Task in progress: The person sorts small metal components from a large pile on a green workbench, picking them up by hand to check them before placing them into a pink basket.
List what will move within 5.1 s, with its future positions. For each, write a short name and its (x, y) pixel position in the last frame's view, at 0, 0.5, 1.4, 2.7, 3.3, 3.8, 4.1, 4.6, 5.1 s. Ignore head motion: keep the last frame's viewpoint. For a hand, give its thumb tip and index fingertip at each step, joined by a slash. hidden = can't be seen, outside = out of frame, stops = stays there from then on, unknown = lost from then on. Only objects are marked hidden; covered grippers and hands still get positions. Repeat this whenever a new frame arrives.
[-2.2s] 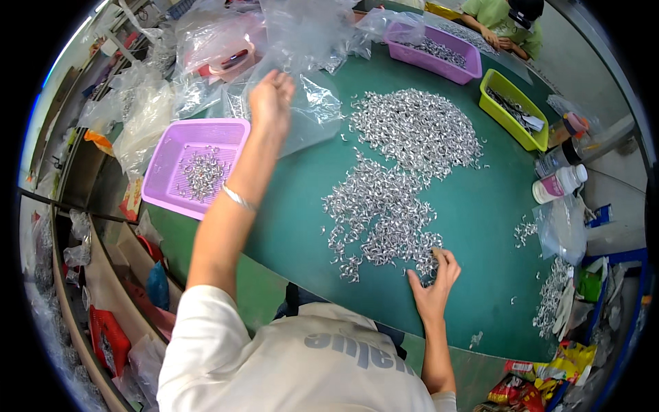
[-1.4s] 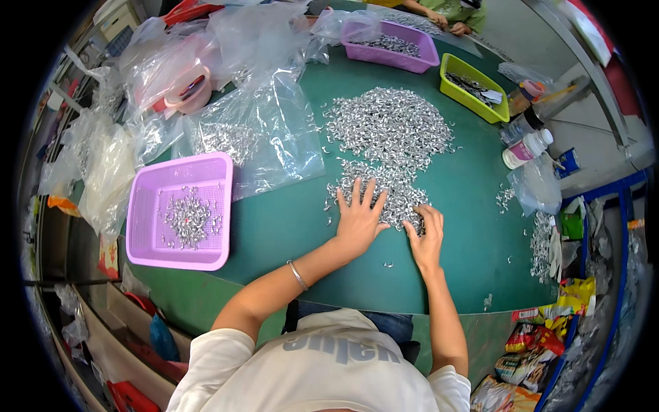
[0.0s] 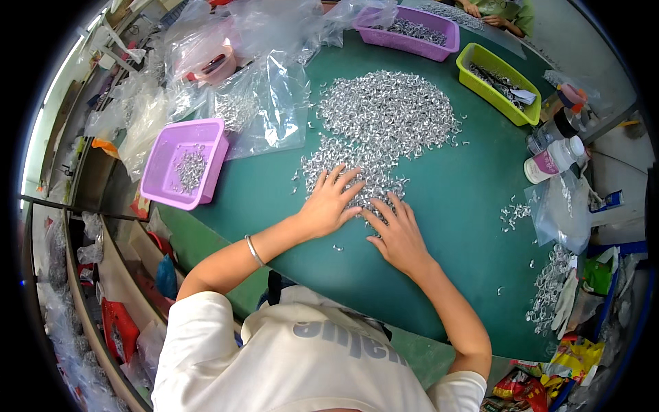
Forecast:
heap of small silver metal parts: (352, 177) (356, 188) stops
small curved silver metal part: hidden hidden hidden (382, 251) (375, 258) (376, 253) (349, 241) hidden hidden
left hand: (358, 210)/(361, 183) (345, 245)/(357, 217) (321, 232)/(333, 219) (373, 259)/(379, 244) (364, 260)/(372, 246) (365, 261)/(370, 247) (335, 249)/(337, 240) (272, 199)/(275, 185) (354, 260)/(361, 244)
right hand: (371, 239)/(367, 215) (379, 256)/(377, 238) (392, 270)/(394, 262) (386, 253)/(389, 244) (389, 266)/(391, 258) (380, 259)/(384, 252) (359, 251)/(362, 242) (380, 247)/(382, 234) (377, 259)/(379, 255)

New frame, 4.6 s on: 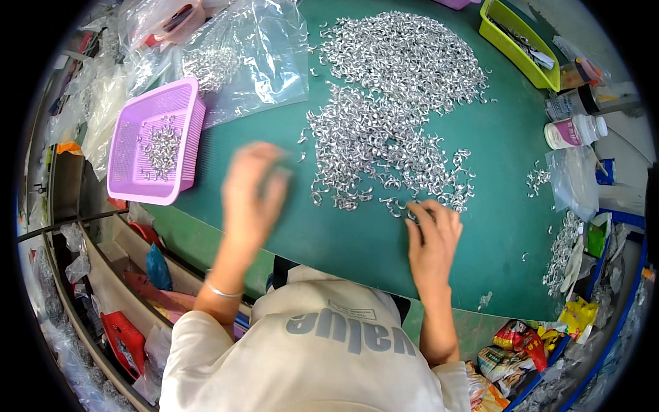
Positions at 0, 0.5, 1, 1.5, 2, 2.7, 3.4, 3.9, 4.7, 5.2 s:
small curved silver metal part: (410, 215) (411, 222) (409, 246) (383, 242) hidden hidden hidden hidden hidden hidden
small curved silver metal part: hidden hidden hidden hidden (392, 247) (398, 261) (395, 254) hidden hidden hidden
small curved silver metal part: hidden hidden hidden hidden hidden hidden hidden hidden (388, 223) (395, 245)
left hand: (277, 172)/(280, 154) (388, 238)/(395, 219) (395, 245)/(400, 237) (378, 237)/(386, 237) (385, 248)/(386, 236) (389, 267)/(392, 255) (385, 241)/(389, 251) (375, 239)/(386, 242) (375, 234)/(382, 217) (381, 248)/(386, 237)
right hand: (413, 219)/(416, 204) (412, 233)/(415, 229) (404, 253)/(414, 240) (419, 240)/(423, 230) (384, 258)/(392, 243) (400, 265)/(395, 261) (406, 252)/(411, 246) (412, 211)/(415, 202) (391, 228)/(394, 223) (396, 251)/(400, 235)

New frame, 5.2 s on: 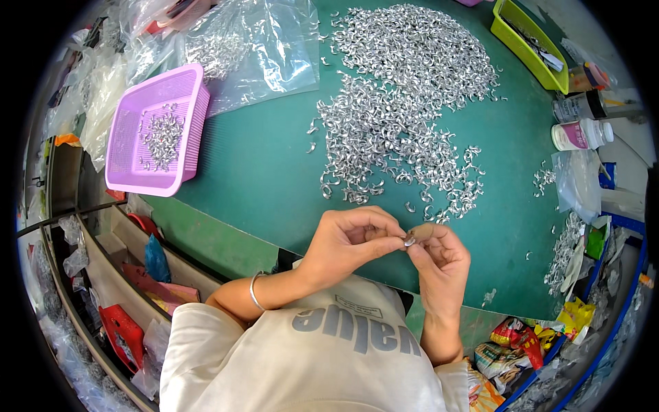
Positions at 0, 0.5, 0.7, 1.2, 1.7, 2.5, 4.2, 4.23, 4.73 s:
small curved silver metal part: (409, 241) (409, 250) (393, 250) (375, 249) hidden hidden hidden hidden hidden
small curved silver metal part: hidden hidden hidden hidden (385, 219) (399, 239) (387, 226) (388, 227) (367, 242)
left hand: (395, 244)/(401, 233) (395, 254)/(398, 247) (386, 235)/(390, 250) (373, 241)/(383, 245) (383, 229)/(388, 211) (391, 256)/(391, 232) (378, 238)/(381, 225) (378, 238)/(380, 228) (366, 234)/(370, 242)
right hand: (410, 247)/(414, 231) (409, 253)/(410, 239) (394, 254)/(402, 248) (394, 193)/(387, 180) (387, 231)/(391, 220) (406, 236)/(400, 228) (392, 230)/(398, 217) (393, 232)/(399, 218) (387, 233)/(393, 216)

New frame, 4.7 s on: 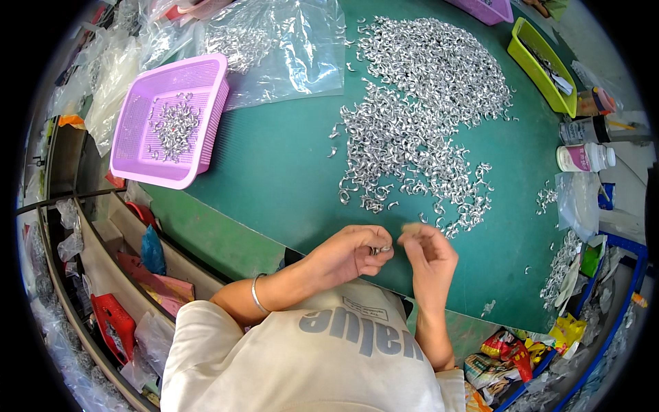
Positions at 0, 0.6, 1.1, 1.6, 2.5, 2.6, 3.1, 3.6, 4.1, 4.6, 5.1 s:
small curved silver metal part: hidden hidden hidden hidden hidden hidden hidden (401, 213) (403, 241) (404, 246) (422, 235)
handful of small silver metal parts: hidden hidden hidden hidden (351, 234) (351, 234) (371, 245) (355, 219) (362, 232) (363, 237) (376, 234)
left hand: (383, 241)/(386, 250) (385, 241)/(392, 231) (390, 250)/(393, 245) (167, 127)/(165, 124) (388, 247)/(391, 232) (388, 248)/(390, 234) (378, 235)/(382, 243) (381, 228)/(385, 212) (390, 237)/(394, 235) (390, 240)/(395, 244) (371, 212)/(405, 213)
right hand: (401, 241)/(409, 225) (398, 239)/(396, 233) (402, 254)/(407, 239) (402, 206)/(396, 187) (397, 246)/(395, 237) (397, 247)/(395, 239) (409, 218)/(410, 208) (405, 221)/(407, 214) (402, 250)/(410, 235) (401, 254)/(407, 241) (427, 243)/(424, 230)

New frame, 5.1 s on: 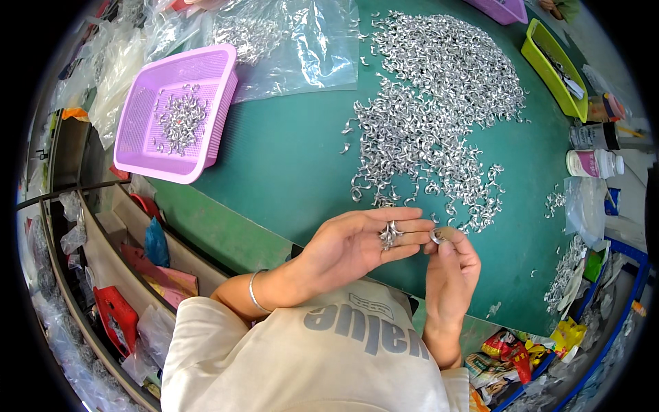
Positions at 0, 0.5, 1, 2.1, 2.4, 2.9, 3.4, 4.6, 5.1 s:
small curved silver metal part: hidden hidden hidden hidden (390, 238) (392, 244) (392, 250) (471, 276) (471, 270)
handful of small silver metal parts: (389, 235) (390, 241) (389, 250) (378, 246) hidden hidden hidden hidden hidden
left hand: (385, 212)/(419, 214) (392, 223)/(421, 224) (394, 228)/(416, 234) (386, 240)/(396, 243) (384, 228)/(398, 236) (381, 222)/(399, 243) (382, 226)/(399, 250) (459, 260)/(468, 286) (459, 256)/(470, 278)
right hand: (440, 245)/(437, 232) (450, 246)/(445, 233) (452, 248)/(439, 238) (425, 235)/(431, 224) (417, 208)/(417, 193) (425, 214)/(428, 210) (418, 220)/(422, 211) (461, 279)/(476, 264) (467, 270)/(478, 261)

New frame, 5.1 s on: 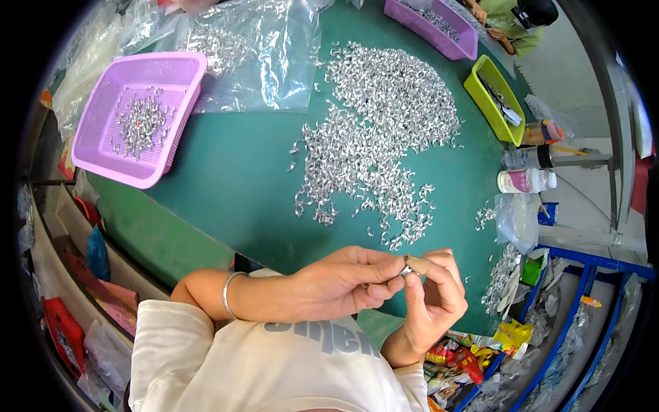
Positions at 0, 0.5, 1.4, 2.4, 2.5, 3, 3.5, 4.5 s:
small curved silver metal part: hidden hidden (422, 258) (424, 278) (425, 277) (426, 280) (425, 281) (418, 281)
handful of small silver metal parts: hidden hidden (394, 236) (394, 264) (394, 264) (393, 266) (387, 264) hidden
left hand: (395, 258)/(407, 277) (448, 28)/(450, 40) (415, 252)/(420, 248) (415, 282)/(418, 275) (416, 282)/(419, 274) (416, 287)/(423, 277) (410, 290)/(417, 279) (408, 289)/(416, 274)
right hand: (404, 271)/(412, 263) (406, 225)/(406, 217) (417, 266)/(435, 250) (418, 281)/(428, 270) (420, 280)/(427, 269) (421, 280)/(427, 269) (420, 283)/(427, 269) (419, 284)/(419, 274)

